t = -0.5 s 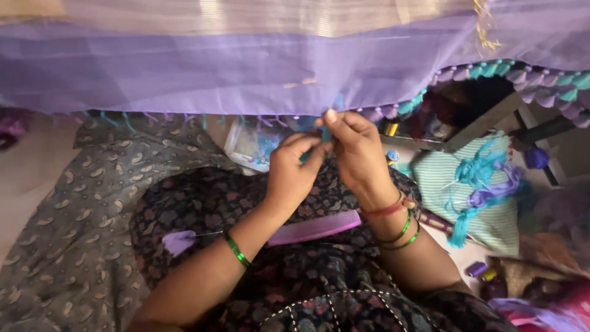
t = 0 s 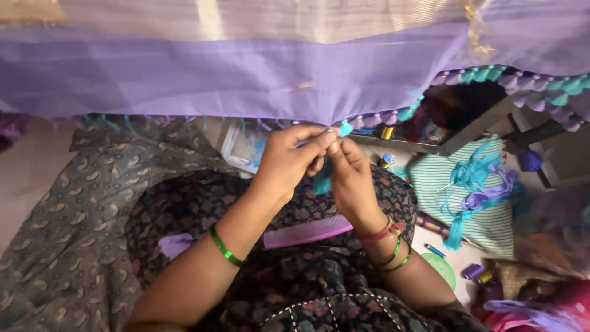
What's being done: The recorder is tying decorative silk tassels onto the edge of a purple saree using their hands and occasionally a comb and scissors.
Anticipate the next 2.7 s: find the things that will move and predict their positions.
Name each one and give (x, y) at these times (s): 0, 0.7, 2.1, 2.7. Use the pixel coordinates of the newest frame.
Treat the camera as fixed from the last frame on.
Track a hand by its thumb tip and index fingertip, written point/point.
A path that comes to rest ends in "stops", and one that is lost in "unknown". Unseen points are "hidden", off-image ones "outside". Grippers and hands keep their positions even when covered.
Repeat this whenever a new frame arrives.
teal silk tassel thread bunch: (323, 173) (314, 151) (318, 154) (306, 180)
left hand: (330, 136)/(335, 136) (319, 128)/(322, 126) (306, 121)/(318, 123) (312, 137)/(322, 133)
right hand: (335, 142)/(321, 150) (512, 21)/(502, 27) (530, 165)/(526, 159) (318, 181)/(299, 148)

